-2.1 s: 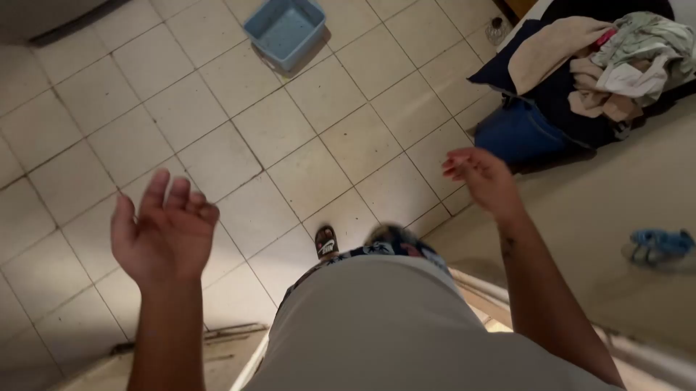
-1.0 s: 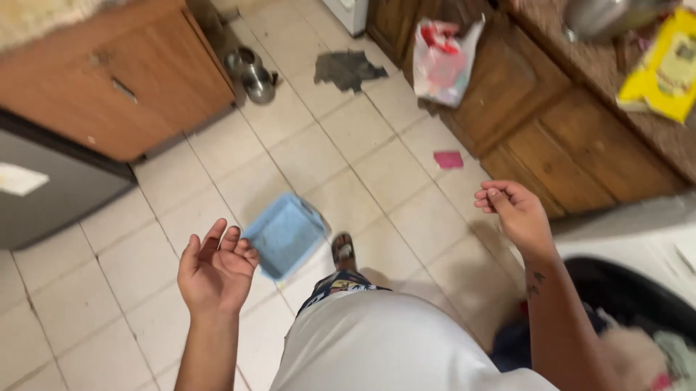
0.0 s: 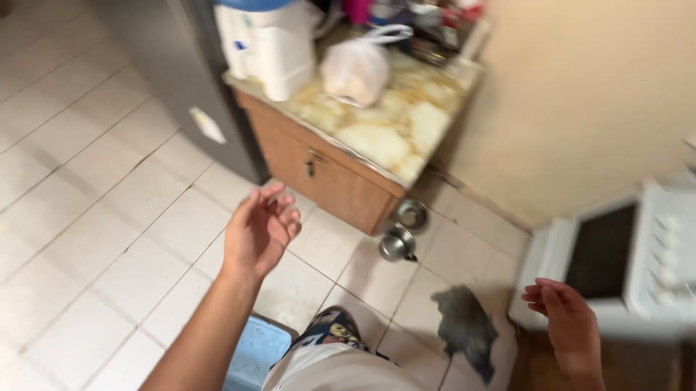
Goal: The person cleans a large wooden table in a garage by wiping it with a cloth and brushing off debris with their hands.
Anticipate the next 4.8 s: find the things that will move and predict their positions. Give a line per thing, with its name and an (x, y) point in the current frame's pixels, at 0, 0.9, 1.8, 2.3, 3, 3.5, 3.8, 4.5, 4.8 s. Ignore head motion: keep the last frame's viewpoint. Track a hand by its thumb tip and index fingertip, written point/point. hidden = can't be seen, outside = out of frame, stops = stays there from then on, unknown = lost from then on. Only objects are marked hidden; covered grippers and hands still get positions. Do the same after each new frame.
clear plastic bag: hidden (404, 3) (404, 3) (404, 3) (424, 58) (420, 89) (406, 101) (430, 95) (433, 95)
left hand: (257, 192)/(280, 188) (333, 3)/(349, 5) (392, 60)/(377, 41) (389, 68)/(378, 44) (405, 55)/(414, 45) (389, 95)/(380, 96) (378, 102)/(379, 105) (364, 118)/(367, 123) (378, 132)/(375, 138)
right hand: (549, 288)/(535, 285) (477, 110)/(470, 116) (422, 147)/(433, 120) outside/(430, 11) (446, 83)/(446, 82) (451, 82)/(440, 80) (436, 86)/(428, 88) (452, 70)/(452, 76) (460, 71)/(458, 77)

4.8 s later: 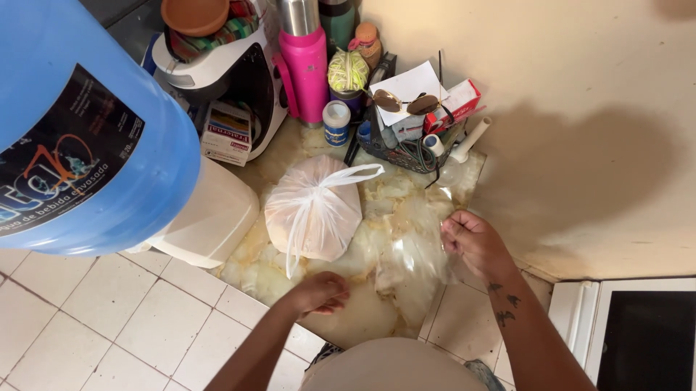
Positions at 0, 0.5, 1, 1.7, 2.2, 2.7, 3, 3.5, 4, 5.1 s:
clear plastic bag: (413, 248) (464, 257) (455, 256) (435, 272) (422, 264) (426, 257) (391, 267) (363, 265) stops
brown sunglasses: (406, 103) (406, 103) (406, 103) (406, 103) (406, 103) (406, 103) (406, 103) (403, 99) (455, 4) (415, 76)
white sheet of paper: (410, 90) (410, 90) (410, 90) (410, 90) (410, 90) (410, 90) (410, 90) (406, 87) outside (420, 50)
small grey pouch: (408, 127) (408, 127) (408, 127) (408, 127) (408, 127) (408, 127) (408, 127) (408, 127) (408, 127) (405, 101)
left hand: (346, 288)/(345, 284) (400, 233)/(423, 249) (378, 261)/(362, 258) (355, 286)/(359, 268) (354, 258)/(348, 257) (362, 237)/(347, 244) (335, 216)/(322, 232) (305, 240)/(281, 261) (310, 242)/(286, 259) (318, 247)/(295, 264)
right hand: (448, 221)/(447, 227) (530, 214)/(519, 233) (552, 241)/(539, 252) (528, 243)/(515, 248) (501, 242)/(494, 251) (495, 242)/(490, 246) (469, 180)/(481, 180) (404, 98)/(418, 88) (462, 1)/(468, 11) (412, 109)/(414, 91)

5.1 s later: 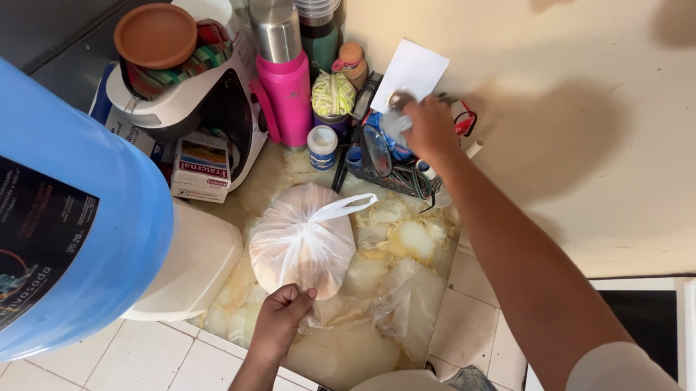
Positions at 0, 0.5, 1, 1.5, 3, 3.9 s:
clear plastic bag: (368, 307) (361, 309) (363, 331) (377, 375) outside outside
brown sunglasses: (407, 103) (426, 72) (418, 104) (441, 143) hidden hidden
white sheet of paper: (411, 76) (409, 60) (403, 76) (427, 88) hidden hidden
small grey pouch: (395, 126) (412, 106) (395, 147) (395, 147) hidden hidden
left hand: (313, 291)/(290, 314) (307, 283)/(297, 305) (309, 310)/(291, 334) (375, 355)/(373, 372) outside outside
right hand: (403, 135)/(404, 115) (420, 104)/(427, 76) (426, 113)/(424, 89) (356, 341)/(357, 342) outside outside

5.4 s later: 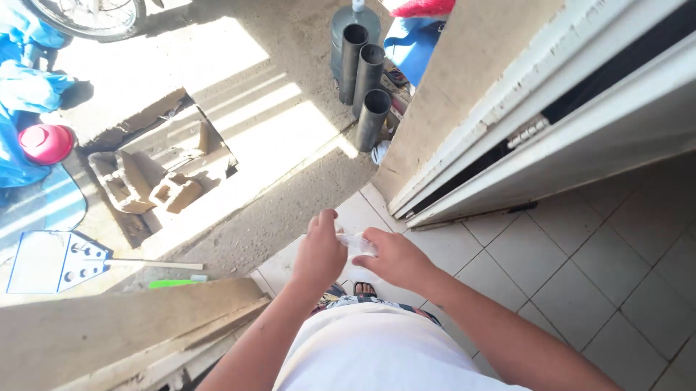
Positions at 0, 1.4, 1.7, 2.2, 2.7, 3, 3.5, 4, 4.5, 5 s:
clear plastic bag: (356, 245) outside outside outside outside outside outside outside outside outside
left hand: (337, 237)/(335, 221) outside outside outside outside outside outside outside outside outside
right hand: (356, 259)/(361, 251) outside outside outside outside outside outside outside outside outside

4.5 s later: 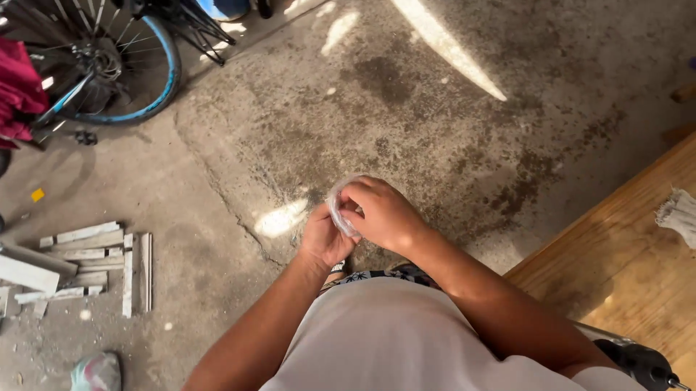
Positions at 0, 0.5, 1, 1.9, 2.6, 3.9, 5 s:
clear plastic bag: (344, 204) (449, 96) (605, 11) outside outside outside outside
left hand: (340, 199)/(354, 199) (451, 83)/(461, 86) (595, 16)/(602, 20) outside outside outside outside
right hand: (345, 212)/(351, 202) (451, 99)/(455, 108) (601, 8)/(604, 13) outside outside outside outside

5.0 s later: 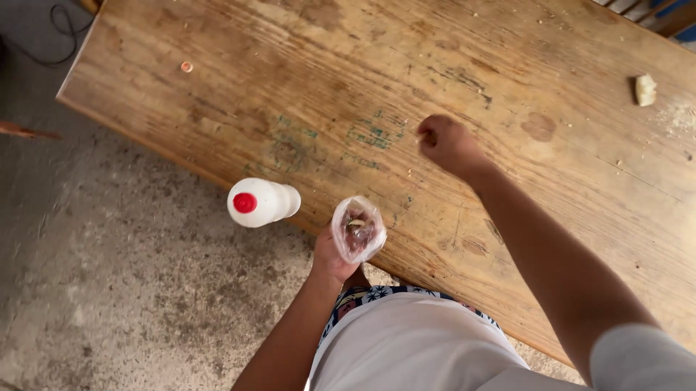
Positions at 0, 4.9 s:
clear plastic bag: (358, 229) (357, 267)
green and pale food scraps: (356, 224) (357, 261)
yellow food crumb: (421, 136) (370, 256)
small yellow food crumb: (419, 140) (359, 255)
pale chunk of bread: (645, 89) (609, 184)
left hand: (326, 213)/(345, 213) (347, 271)/(356, 271)
right hand: (425, 148)/(421, 138) (610, 190)/(611, 189)

